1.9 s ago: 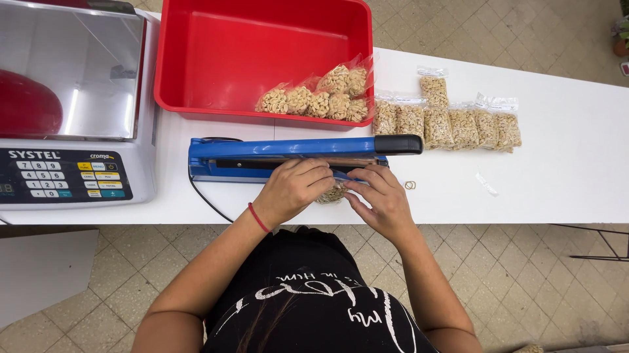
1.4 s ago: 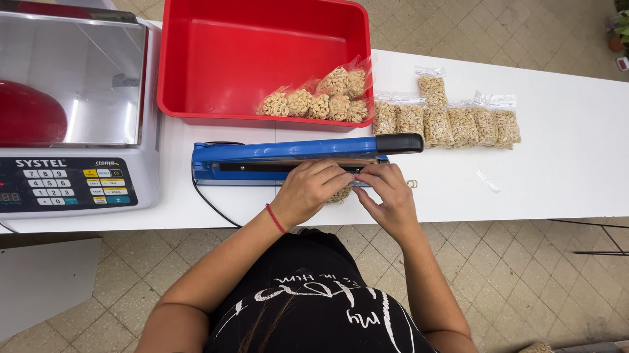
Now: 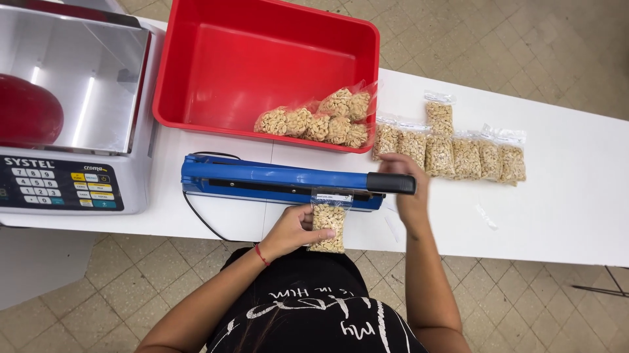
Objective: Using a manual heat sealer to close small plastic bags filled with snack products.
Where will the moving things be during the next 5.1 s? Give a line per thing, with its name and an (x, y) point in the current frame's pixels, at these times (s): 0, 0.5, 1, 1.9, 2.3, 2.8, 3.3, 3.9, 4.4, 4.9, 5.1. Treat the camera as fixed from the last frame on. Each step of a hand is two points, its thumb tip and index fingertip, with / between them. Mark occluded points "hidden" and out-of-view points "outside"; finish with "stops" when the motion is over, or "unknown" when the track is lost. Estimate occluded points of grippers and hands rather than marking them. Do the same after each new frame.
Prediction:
left hand: (331, 236)/(317, 228) (328, 231)/(318, 227) (333, 227)/(322, 223) (338, 225)/(325, 222) (327, 228)/(321, 221) (335, 227)/(330, 216) (333, 227)/(329, 216) (333, 227)/(329, 216) (331, 228)/(324, 220) (328, 227)/(320, 223) (335, 226)/(325, 221)
right hand: (394, 161)/(379, 157) (374, 174)/(376, 184) (375, 171)/(370, 183) (375, 175)/(368, 185) (453, 177)/(400, 171) (353, 230)/(342, 185) (357, 233)/(342, 188) (351, 232)/(331, 188) (338, 231)/(316, 187) (328, 193)/(321, 150) (323, 177)/(319, 156)

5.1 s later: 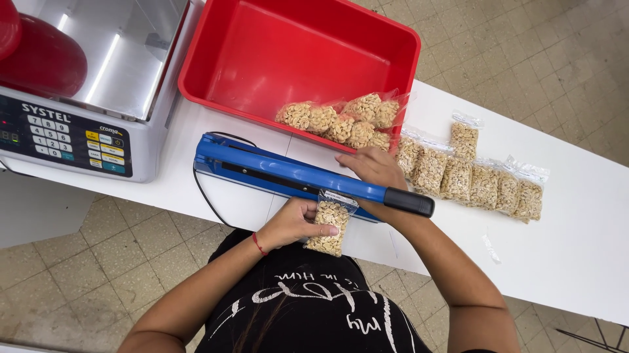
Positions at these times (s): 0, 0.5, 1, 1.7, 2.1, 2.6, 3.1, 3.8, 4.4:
small clear bag of peanuts: (329, 226) (329, 225) (328, 226) (331, 224) (330, 228) (345, 245) (451, 241) (485, 182) (485, 185)
left hand: (342, 233)/(332, 225) (333, 230)/(323, 225) (339, 232)/(330, 226) (339, 234)/(334, 224) (340, 236)/(337, 224) (354, 264)/(348, 243) (481, 259)/(467, 232) (480, 234)/(474, 212) (433, 214)/(442, 199)
right hand: (338, 180)/(338, 158) (341, 228)/(326, 192) (349, 235)/(337, 195) (360, 196)/(375, 185) (358, 196)/(369, 180) (385, 223)/(386, 226) (481, 263)/(467, 238) (499, 187)/(512, 183) (518, 226)/(541, 200)

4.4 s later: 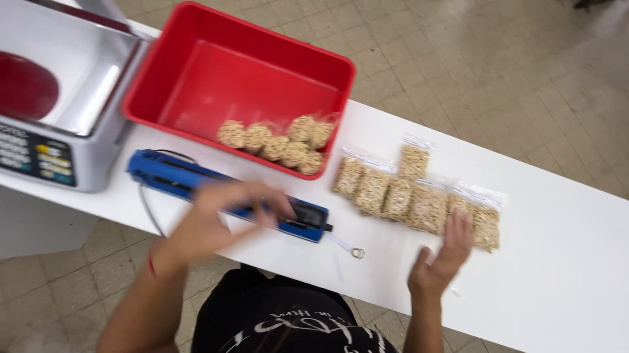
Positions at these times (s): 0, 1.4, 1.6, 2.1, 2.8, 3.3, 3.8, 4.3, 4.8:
small clear bag of peanuts: (232, 133) (231, 204) (235, 208) (256, 231) (254, 233) (250, 235) (254, 239) (234, 249) (268, 235)
left hand: (275, 219)/(285, 205) (118, 157)/(137, 165) (132, 162)/(148, 168) (202, 218)/(205, 226) (197, 223)/(203, 228) (215, 240)/(217, 222) (228, 240)/(235, 230) (152, 240)/(230, 222) (251, 235)/(256, 236)
right hand: (425, 247)/(451, 219) (195, 235)/(208, 218) (208, 244)/(206, 241) (220, 242)/(244, 223) (244, 241)/(242, 240) (246, 237)/(245, 239) (234, 238)/(234, 234) (218, 250)/(217, 248) (272, 200)/(277, 197)

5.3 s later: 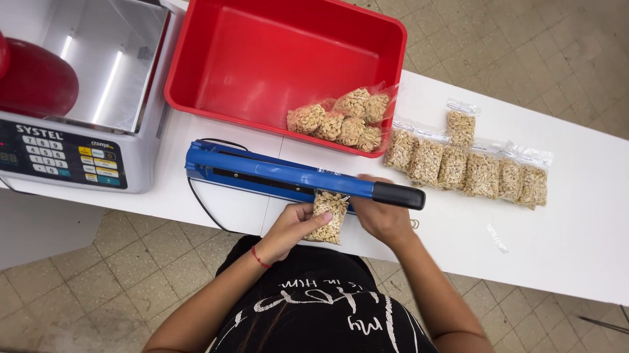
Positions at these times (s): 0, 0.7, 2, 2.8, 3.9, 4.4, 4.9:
right hand: (351, 192)/(348, 189) (342, 232)/(322, 181) (375, 190)/(370, 189) (456, 210)/(412, 165) (332, 231)/(310, 189) (457, 202)/(405, 169) (365, 191)/(363, 189)

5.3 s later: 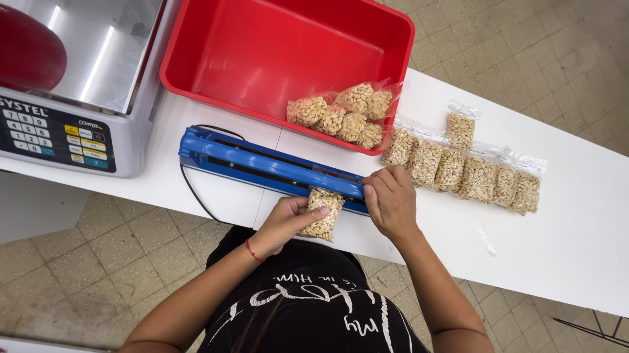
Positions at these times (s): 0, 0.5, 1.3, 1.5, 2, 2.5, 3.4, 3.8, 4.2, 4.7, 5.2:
narrow white paper label: (388, 239) (388, 239) (388, 239) (388, 239) (388, 239) (388, 239) (375, 241) (355, 231) (347, 224) (343, 223) (332, 212)
left hand: (333, 209)/(331, 213) (330, 210)/(329, 211) (329, 211)/(328, 212) (329, 211)/(328, 212) (331, 233)/(332, 219) (322, 225)/(331, 221) (322, 210)/(330, 209) (323, 213)/(321, 215) stops
right hand: (366, 186)/(363, 185) (348, 185)/(353, 166) (350, 193)/(348, 176) (345, 191)/(347, 179) (343, 212)/(345, 189) (334, 224)/(334, 221) (378, 255)/(380, 252) (368, 238)/(368, 234) (358, 227)/(354, 224) (354, 231)/(350, 229) (339, 217)/(337, 217)

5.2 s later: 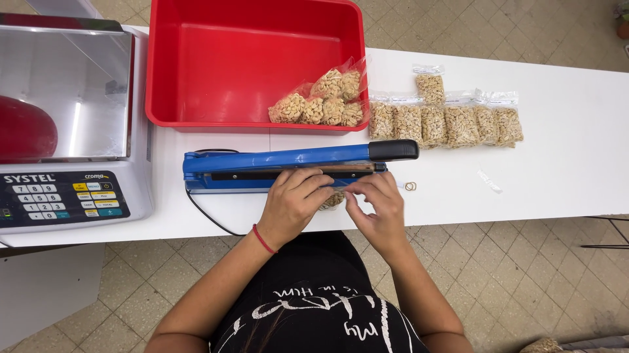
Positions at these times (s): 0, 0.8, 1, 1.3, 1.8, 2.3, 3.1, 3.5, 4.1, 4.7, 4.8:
narrow white paper label: (340, 189) hidden hidden hidden hidden hidden (331, 193) (333, 178) stops
left hand: (330, 190)/(329, 191) (329, 190)/(329, 191) (330, 191)/(329, 193) (331, 191)/(335, 188) (332, 190)/(337, 188) (327, 194)/(334, 178) (340, 219)/(331, 193) (350, 209)/(324, 213) (340, 206)/(318, 211) (342, 200)/(320, 206) (342, 200)/(320, 206)
right hand: (348, 190)/(345, 190) (343, 192)/(339, 190) (345, 190)/(344, 186) (341, 192)/(340, 189) (344, 194)/(341, 191) (338, 190)/(335, 189) (343, 190)/(341, 190) (343, 164)/(345, 154) (383, 146)/(382, 155) (375, 151)/(368, 159) (376, 151)/(369, 160)

